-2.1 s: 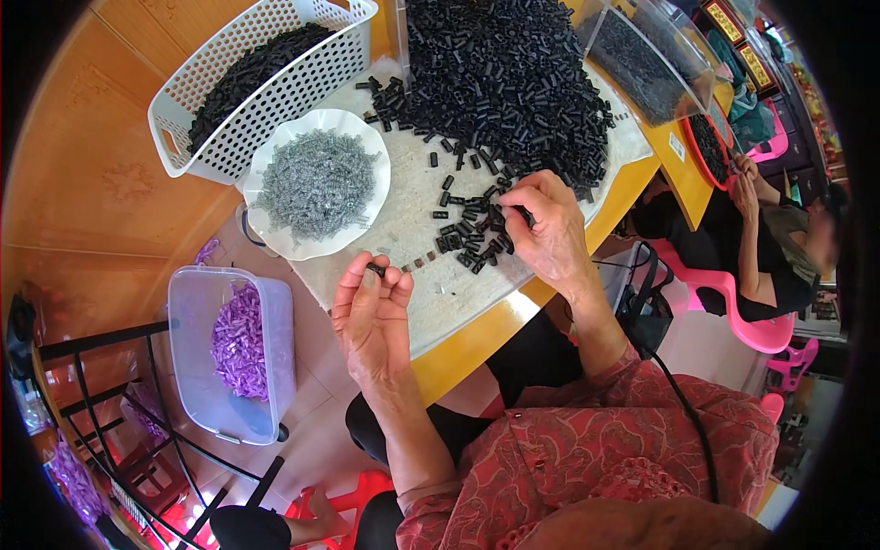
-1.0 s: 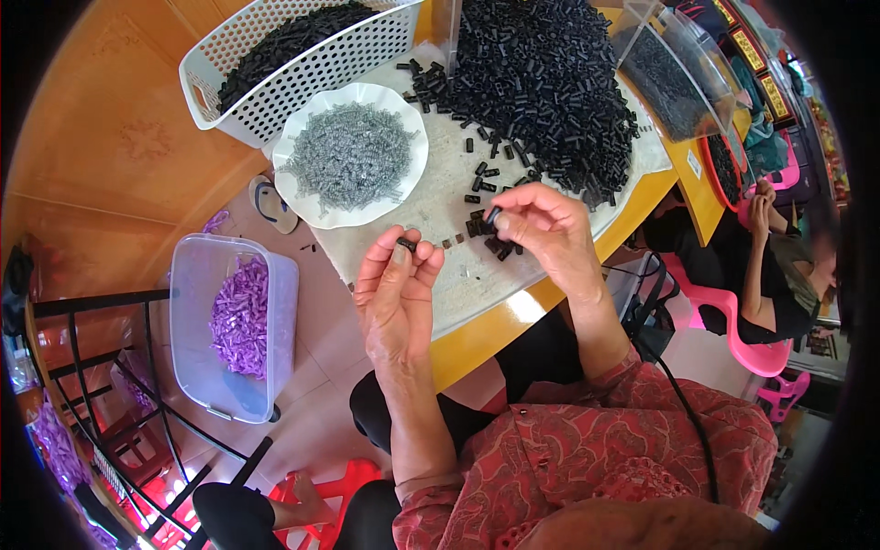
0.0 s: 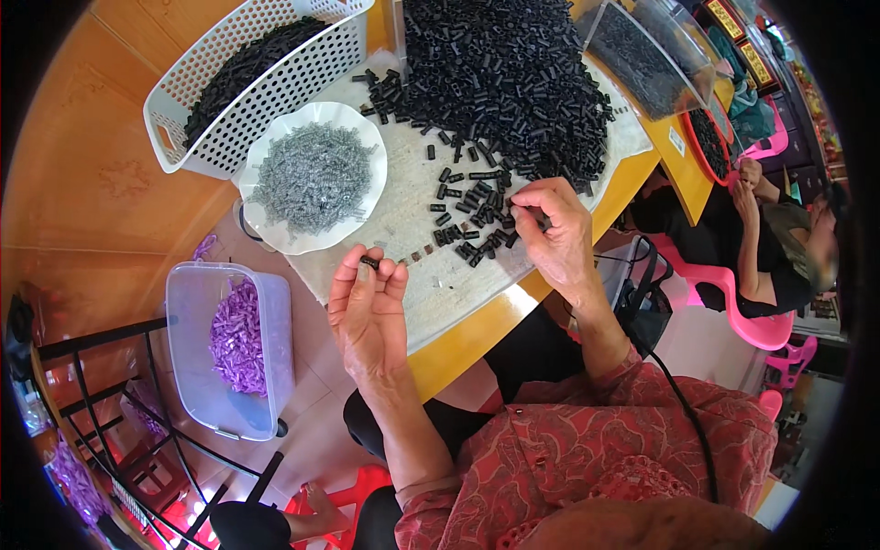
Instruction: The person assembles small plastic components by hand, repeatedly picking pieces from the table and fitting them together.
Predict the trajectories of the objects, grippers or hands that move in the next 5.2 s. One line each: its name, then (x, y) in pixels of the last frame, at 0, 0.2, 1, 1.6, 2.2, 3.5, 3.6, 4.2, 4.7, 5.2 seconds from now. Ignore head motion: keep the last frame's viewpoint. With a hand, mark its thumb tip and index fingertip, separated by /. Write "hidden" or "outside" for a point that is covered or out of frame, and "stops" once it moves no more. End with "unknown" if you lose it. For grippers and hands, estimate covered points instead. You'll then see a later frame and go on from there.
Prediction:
black plastic casing: (370, 261) (369, 263) hidden hidden (373, 261) (381, 259) (380, 261) (370, 269) (374, 274) (365, 280)
black plastic casing: (543, 223) (549, 220) hidden hidden hidden hidden hidden (435, 279) (441, 287) (430, 297)
small black plastic insert: hidden hidden hidden hidden hidden (426, 240) (413, 250) (385, 271) (388, 273) (375, 282)
right hand: (524, 213)/(522, 203) (533, 210)/(532, 199) (507, 166)/(481, 147) (500, 203)/(486, 199) (526, 170)/(524, 165) (442, 245)/(430, 224) (430, 256)/(417, 237) (399, 279)/(396, 267) (398, 282)/(399, 271) (387, 290)/(387, 279)

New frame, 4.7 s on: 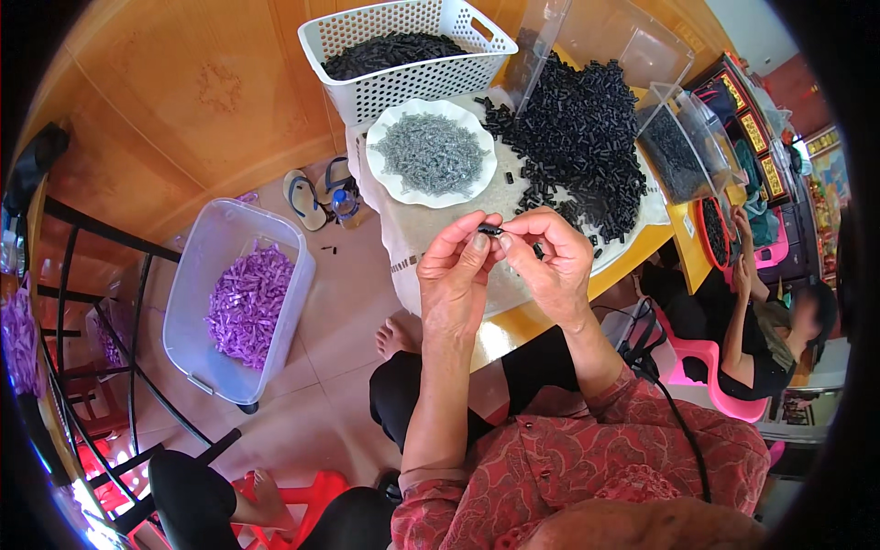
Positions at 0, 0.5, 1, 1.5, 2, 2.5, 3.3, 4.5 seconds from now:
black plastic casing: (488, 228) (481, 230) (479, 234) (491, 236) (487, 234) (488, 238) (493, 241) (513, 243)
left hand: (479, 239)/(474, 212) (472, 239)/(468, 213) (467, 240)/(468, 215) (477, 242)/(482, 219) (477, 245)/(475, 221) (478, 244)/(477, 221) (483, 245)/(475, 208) (519, 271)/(501, 218)
right hand: (504, 240)/(509, 231) (497, 242)/(501, 232) (493, 248)/(501, 234) (500, 248)/(512, 235) (502, 247)/(510, 237) (501, 249)/(511, 239) (500, 254)/(503, 218) (513, 258)/(524, 232)

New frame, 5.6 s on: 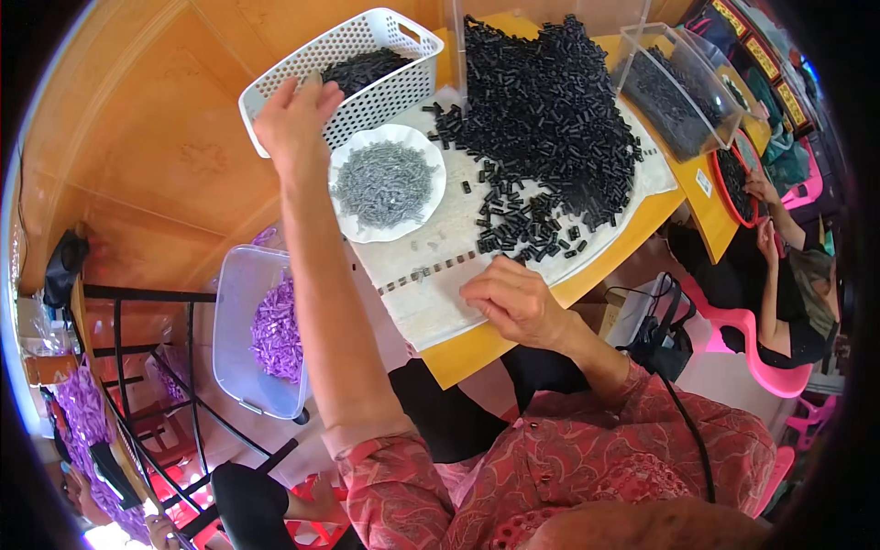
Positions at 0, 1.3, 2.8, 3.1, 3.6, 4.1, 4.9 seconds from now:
black plastic casing: hidden hidden hidden hidden (478, 226) (471, 250) (404, 252)
black plastic casing: hidden hidden hidden hidden (515, 232) (498, 235) (469, 238)
left hand: (315, 80)/(308, 80) (489, 275)/(491, 268) (491, 286)/(483, 290) (496, 289)/(482, 290) (468, 262)/(466, 255) (470, 261)/(463, 240) (403, 258)/(401, 240)
right hand: (479, 296)/(476, 293) (534, 205)/(536, 200) (511, 227)/(511, 219) (495, 226)/(493, 215) (491, 232)/(490, 223) (480, 253)/(472, 245) (475, 253)/(470, 233)

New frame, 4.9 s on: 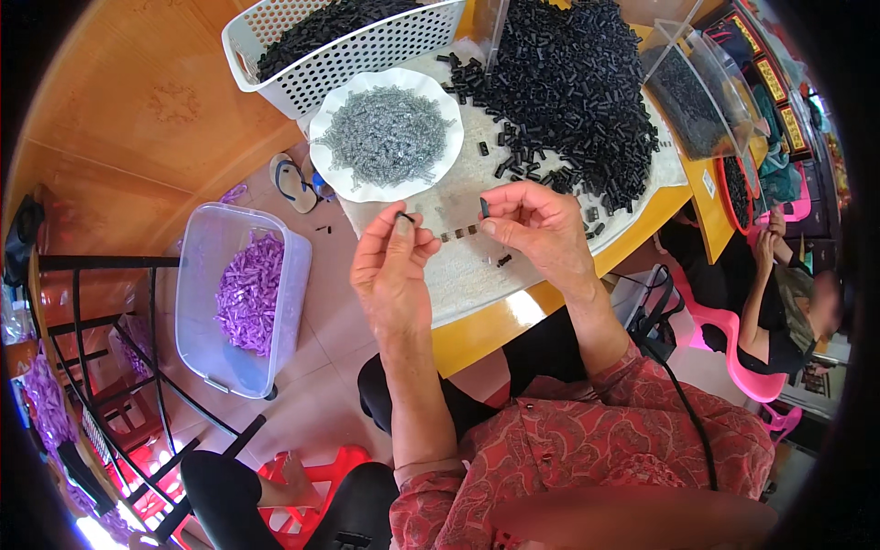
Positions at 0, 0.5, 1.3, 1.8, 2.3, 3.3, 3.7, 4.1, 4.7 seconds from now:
black plastic casing: (406, 217) (263, 278) (235, 306) (271, 275) (398, 226) (438, 221) (442, 224) (393, 223) (413, 221)
small clear plastic piece: hidden hidden hidden (452, 194) (472, 208) (452, 225) hidden hidden hidden
left hand: (405, 225)/(403, 204) (260, 285)/(255, 268) (233, 314)/(227, 297) (267, 283)/(259, 257) (389, 236)/(388, 207) (429, 231)/(427, 202) (430, 231)/(435, 205) (383, 235)/(385, 206) (402, 233)/(400, 204)
right hand: (490, 225)/(486, 201) (410, 392)/(392, 372) (411, 272)/(404, 262) (475, 202)/(460, 189) (480, 216)/(482, 207) (462, 234)/(463, 225) (463, 230)/(468, 223) (505, 235)/(507, 229) (493, 260)/(495, 253)

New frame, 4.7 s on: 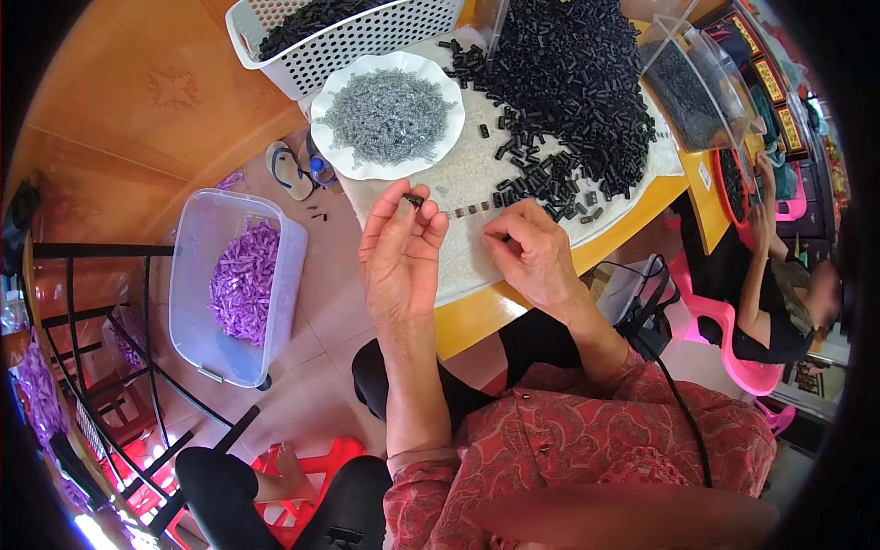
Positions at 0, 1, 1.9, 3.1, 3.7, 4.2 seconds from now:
black plastic casing: (413, 199) (407, 200) (427, 198) (425, 199) (439, 200) (437, 201)
small black plastic insert: (505, 239) (505, 239) (505, 239) hidden (492, 216) (466, 206)
left hand: (401, 211)/(400, 183) (399, 210)/(396, 182) (422, 212)/(414, 182) (419, 211)/(414, 183) (431, 211)/(428, 183) (431, 214)/(423, 183)
right hand: (492, 242)/(494, 234) (538, 185)/(537, 175) (509, 196)/(512, 188) (518, 250)/(508, 241) (502, 228)/(495, 208) (472, 219)/(473, 203)

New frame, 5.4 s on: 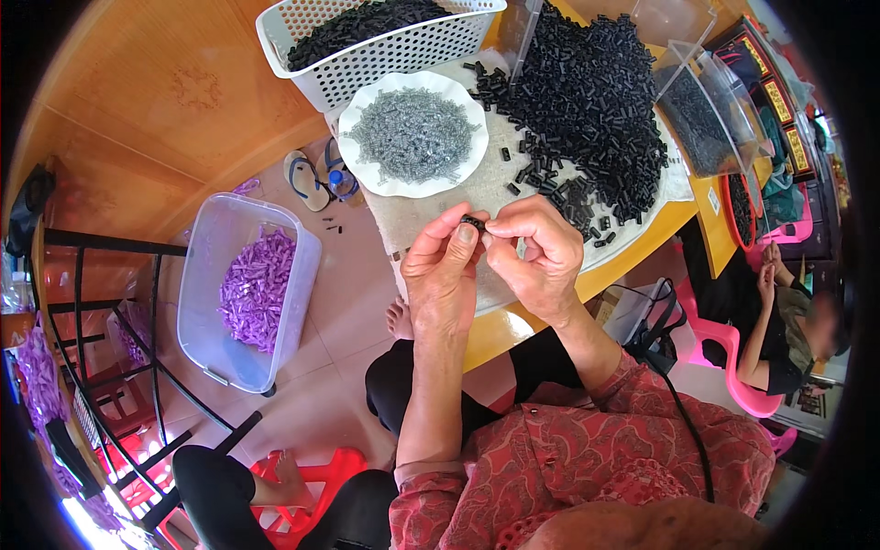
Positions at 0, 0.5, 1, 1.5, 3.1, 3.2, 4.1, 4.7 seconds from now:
black plastic casing: (472, 221) (476, 222) (465, 220) hidden (471, 228) (471, 228) (480, 235) (494, 228)
small black plastic insert: (483, 228) (487, 226) (477, 224) (477, 222) (483, 236) (483, 236) (488, 244) (499, 239)
right hand: (494, 234)/(498, 229) (498, 234)/(500, 229) (489, 238)/(489, 220) (489, 236)/(487, 221) (489, 245)/(498, 220) (490, 246)/(498, 219) (483, 265)/(478, 217) (498, 258)/(499, 216)

